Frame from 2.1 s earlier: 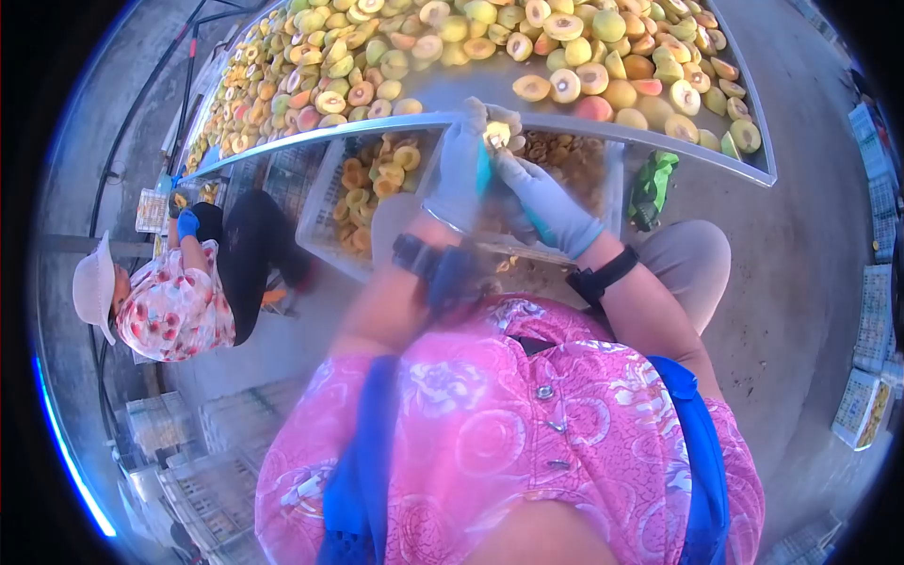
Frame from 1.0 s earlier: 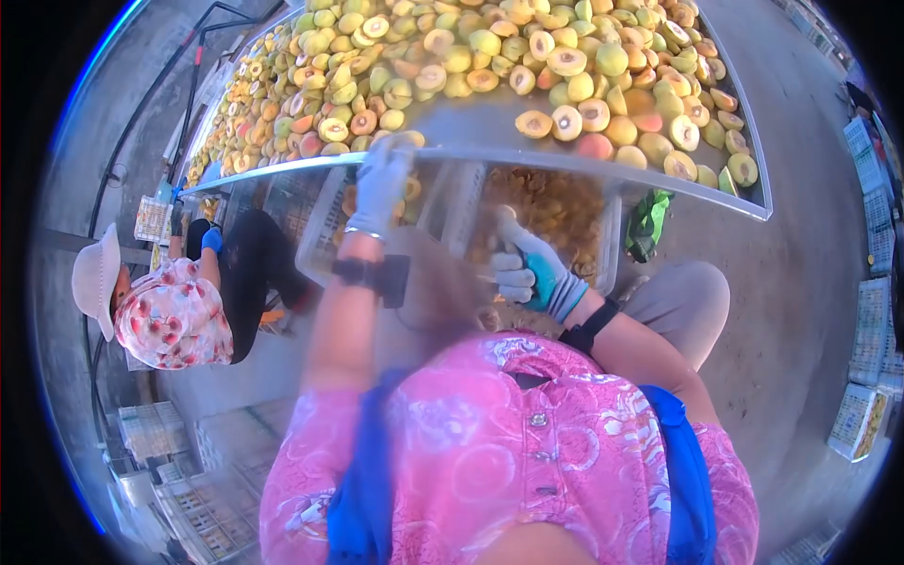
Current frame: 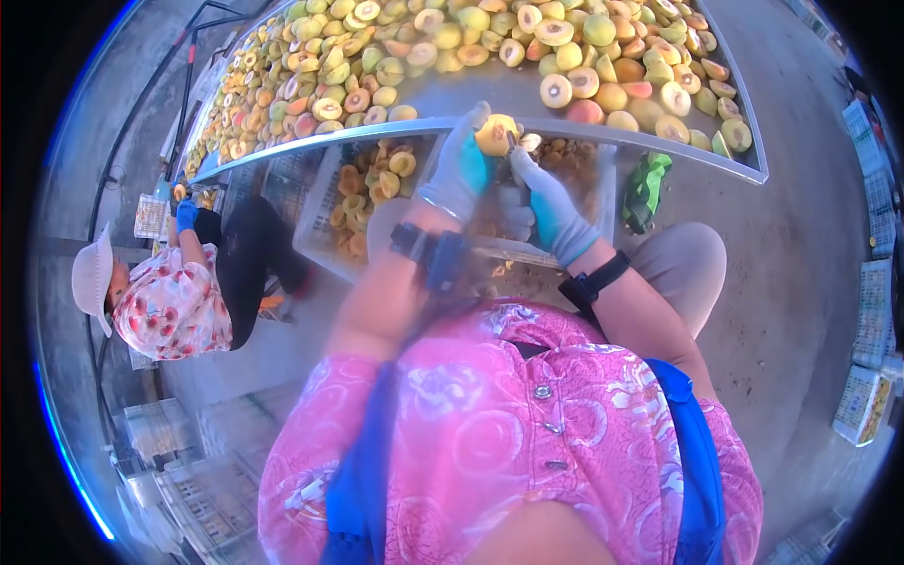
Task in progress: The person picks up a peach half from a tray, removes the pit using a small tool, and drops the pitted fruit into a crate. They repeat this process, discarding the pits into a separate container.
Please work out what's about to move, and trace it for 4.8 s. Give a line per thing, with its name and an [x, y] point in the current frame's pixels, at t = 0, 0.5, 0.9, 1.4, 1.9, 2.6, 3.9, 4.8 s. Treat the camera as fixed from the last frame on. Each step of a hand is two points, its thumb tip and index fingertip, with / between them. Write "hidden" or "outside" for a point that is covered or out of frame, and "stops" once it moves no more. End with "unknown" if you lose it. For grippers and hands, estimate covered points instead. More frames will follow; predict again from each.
small metal pitting tool: [511, 144] [500, 152] [497, 153] [496, 153] [478, 176] [510, 173] [493, 139] [483, 163]
yellow peach half: [496, 136] [493, 144] [490, 146] [493, 142] [483, 163] hidden hidden hidden
yellow peach half: [555, 90] [555, 90] [555, 90] [555, 90] [555, 90] [555, 90] [483, 131] [484, 148]
left hand: [486, 108]/[517, 127] [475, 122]/[501, 121] [475, 118]/[502, 124] [474, 118]/[497, 122] [461, 111]/[491, 152] [404, 105]/[408, 106] [455, 115]/[481, 106] [455, 101]/[502, 138]
right hand: [521, 150]/[500, 173] [502, 155]/[485, 178] [500, 168]/[484, 184] [499, 157]/[478, 171] [493, 174]/[481, 206] [515, 178]/[497, 202] [495, 153]/[488, 160] [493, 169]/[480, 191]

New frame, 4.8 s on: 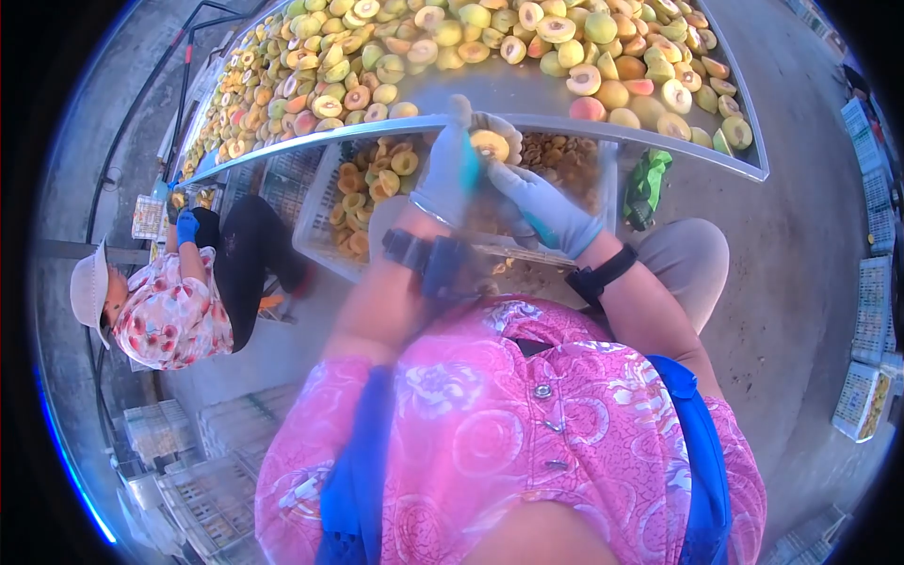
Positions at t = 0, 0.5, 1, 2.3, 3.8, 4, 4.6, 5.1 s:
small metal pitting tool: [487, 160] [469, 181] hidden hidden hidden hidden hidden hidden
yellow peach half: [489, 145] [471, 166] hidden hidden hidden hidden hidden hidden
left hand: [460, 97]/[506, 135] [440, 119]/[487, 151] [345, 123]/[353, 116] [390, 87]/[383, 90] [386, 90]/[380, 92] [387, 91]/[381, 93] [381, 91]/[375, 95] [379, 106]/[374, 86]
right hand: [498, 167]/[484, 189] [491, 183]/[479, 218] [523, 238]/[529, 230] outside [488, 31]/[473, 34] [445, 20]/[444, 16] [449, 27]/[446, 18] [475, 18]/outside

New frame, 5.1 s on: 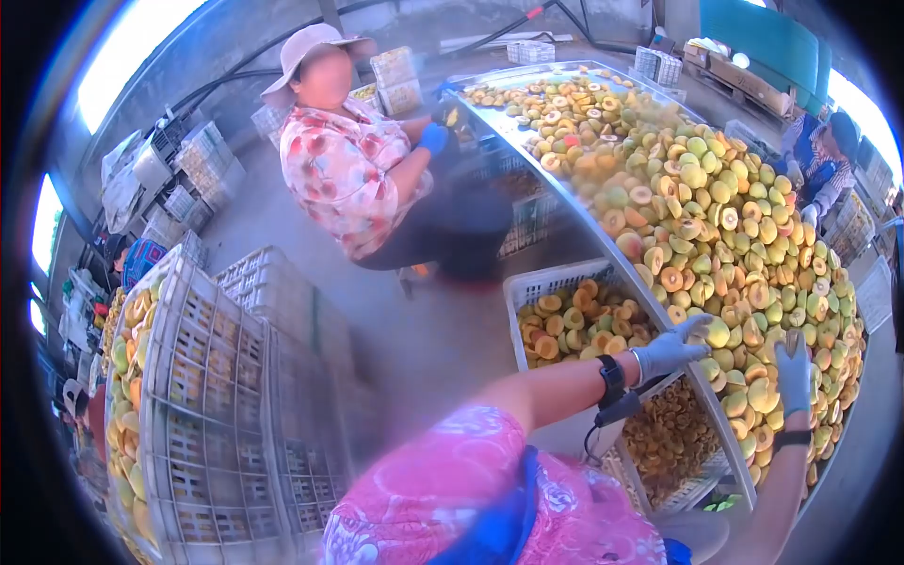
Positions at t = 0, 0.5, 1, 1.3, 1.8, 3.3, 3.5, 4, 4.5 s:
small metal pitting tool: hidden hidden [713, 454] [703, 444] [692, 447] [717, 438] [716, 434] [718, 435] [704, 432]
yellow peach half: hidden [701, 412] [707, 432] [708, 433] [704, 441] hidden hidden hidden hidden
yellow peach half: hidden hidden hidden hidden hidden [725, 332] [729, 352] [714, 417] [709, 425]
left hand: [707, 353]/[711, 324] [706, 398]/[718, 409] [712, 404]/[728, 414] [712, 407]/[723, 417] [721, 413]/[719, 431] [727, 348]/[721, 318] [727, 344]/[730, 340] [715, 395]/[727, 404] [715, 398]/[723, 417]
right hand: [777, 350]/[789, 339] [701, 448]/[714, 437] [711, 462]/[701, 457] [702, 459]/[701, 444] [695, 456]/[677, 446] [716, 449]/[698, 448] [712, 447]/[693, 441] [713, 446]/[702, 444] [703, 445]/[695, 432]

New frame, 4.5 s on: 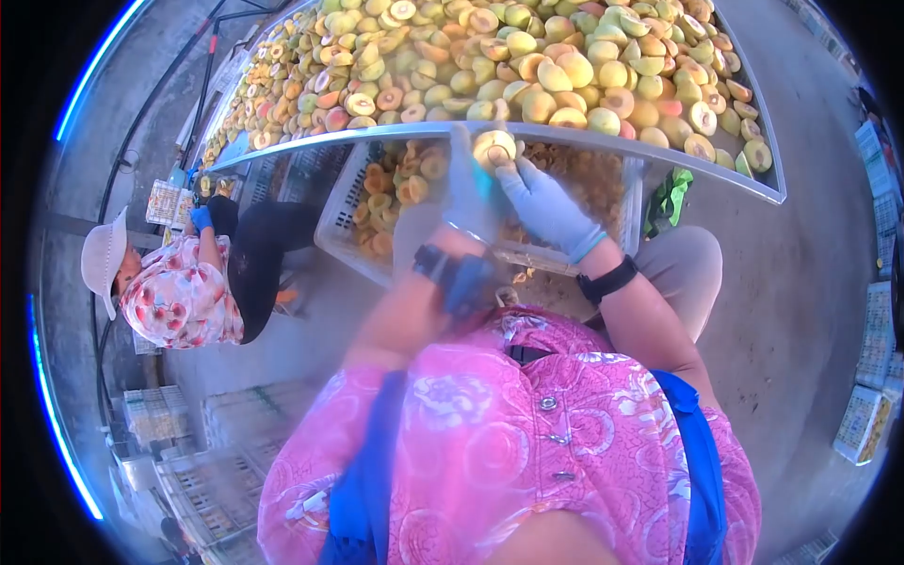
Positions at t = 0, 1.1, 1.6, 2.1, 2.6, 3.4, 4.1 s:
small metal pitting tool: [499, 158] [502, 190] [521, 163] [514, 154] [511, 151] [522, 154] [515, 185]
yellow peach half: [493, 148] [509, 174] hidden hidden hidden hidden hidden
yellow peach half: hidden hidden hidden hidden [485, 119] [517, 145] [519, 171]
left hand: [456, 126]/[503, 127] [485, 128]/[526, 164] [405, 102]/[409, 104] [464, 101]/[444, 89] [483, 114]/[491, 104] [500, 118]/[525, 128] [507, 128]/[536, 167]
right hand: [504, 169]/[501, 167] [517, 195]/[508, 224] [542, 167]/[522, 188] [530, 158]/[510, 182] [513, 169]/[502, 172] [527, 165]/[514, 167] [527, 184]/[511, 210]

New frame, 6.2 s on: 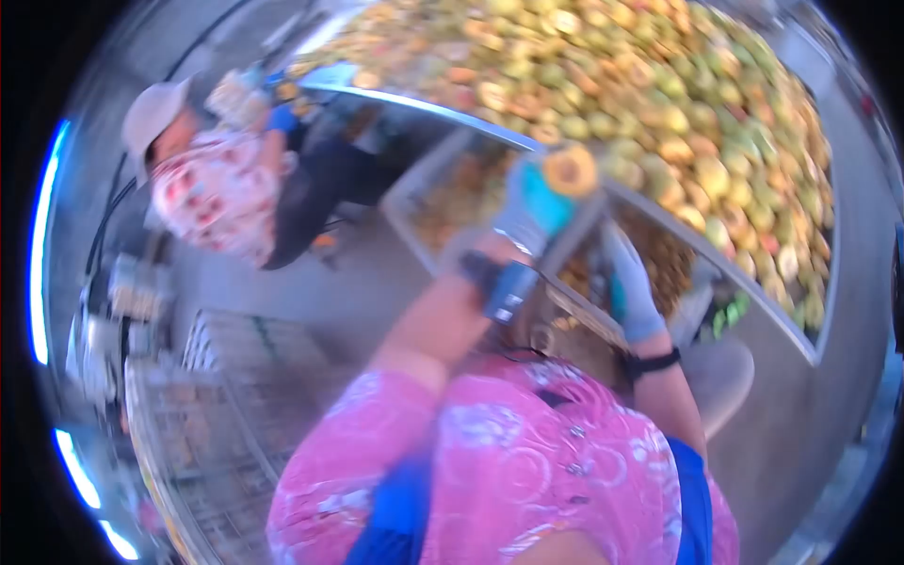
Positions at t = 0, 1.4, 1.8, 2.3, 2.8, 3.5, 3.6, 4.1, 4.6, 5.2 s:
small metal pitting tool: [607, 215] [628, 246] [635, 251] [638, 263] [642, 274] [640, 281] [641, 287] [635, 286] [643, 280] [662, 254]
orange-yellow peach half: [569, 171] [627, 226] [640, 235] [641, 247] [645, 257] [651, 273] [655, 273] [645, 280] [620, 244] hidden
left hand: [592, 178]/[591, 164] [619, 193]/[630, 203] [630, 197]/[644, 215] [643, 204]/[654, 222] [649, 210]/[663, 243] [663, 219]/[669, 261] [664, 220]/[665, 256] [664, 235]/[658, 272] [617, 204]/[637, 228] [635, 176]/[609, 151]
right hand: [611, 235]/[596, 238] [626, 255]/[603, 260] [635, 261]/[612, 269] [640, 272]/[615, 283] [643, 281]/[622, 298] [640, 291]/[622, 311] [641, 290]/[622, 309] [641, 295]/[624, 321] [649, 287]/[636, 317] [668, 263]/[646, 275]

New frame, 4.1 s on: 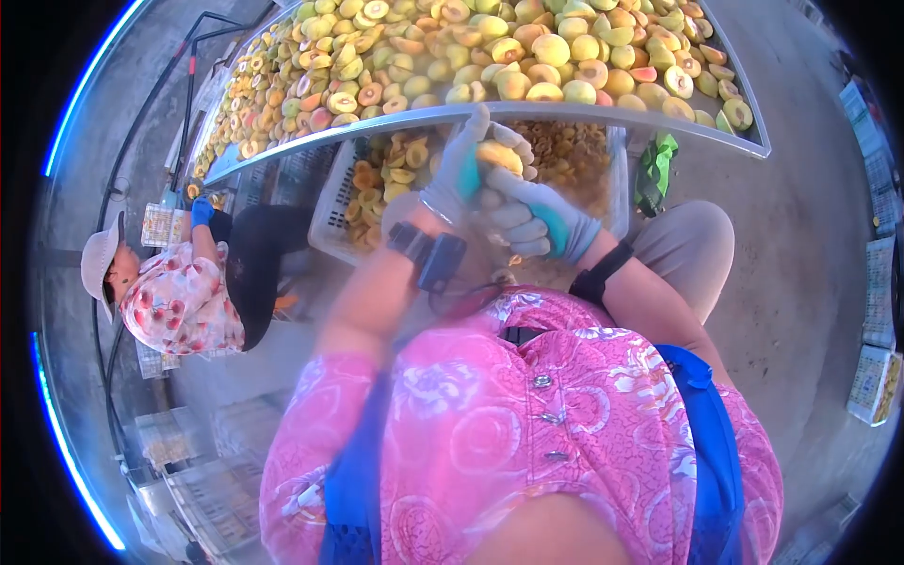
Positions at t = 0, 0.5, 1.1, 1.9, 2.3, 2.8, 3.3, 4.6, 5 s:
small metal pitting tool: [487, 168] [491, 158] [513, 132] [489, 139] [492, 141] [490, 149] [492, 172] [500, 138] [509, 130]
orange-yellow peach half: [499, 158] [476, 148] hidden hidden hidden hidden hidden hidden hidden
yellow peach half: hidden hidden hidden [466, 127] [482, 137] [484, 139] [494, 156] hidden hidden
yellow peach half: hidden hidden hidden [471, 92] [471, 92] [471, 92] [471, 92] [483, 88] [484, 79]
left hand: [485, 111]/[510, 146] [451, 118]/[485, 127] [468, 90]/[443, 86] [441, 115]/[470, 106] [461, 120]/[488, 115] [457, 105]/[494, 117] [477, 117]/[505, 138] [489, 93]/[465, 69] [489, 89]/[473, 63]
right hand: [501, 173]/[498, 203] [504, 162]/[502, 192] [528, 137]/[507, 157] [495, 155]/[488, 169] [497, 150]/[490, 168] [496, 157]/[483, 178] [494, 166]/[478, 193] [519, 144]/[501, 168] [525, 138]/[506, 160]

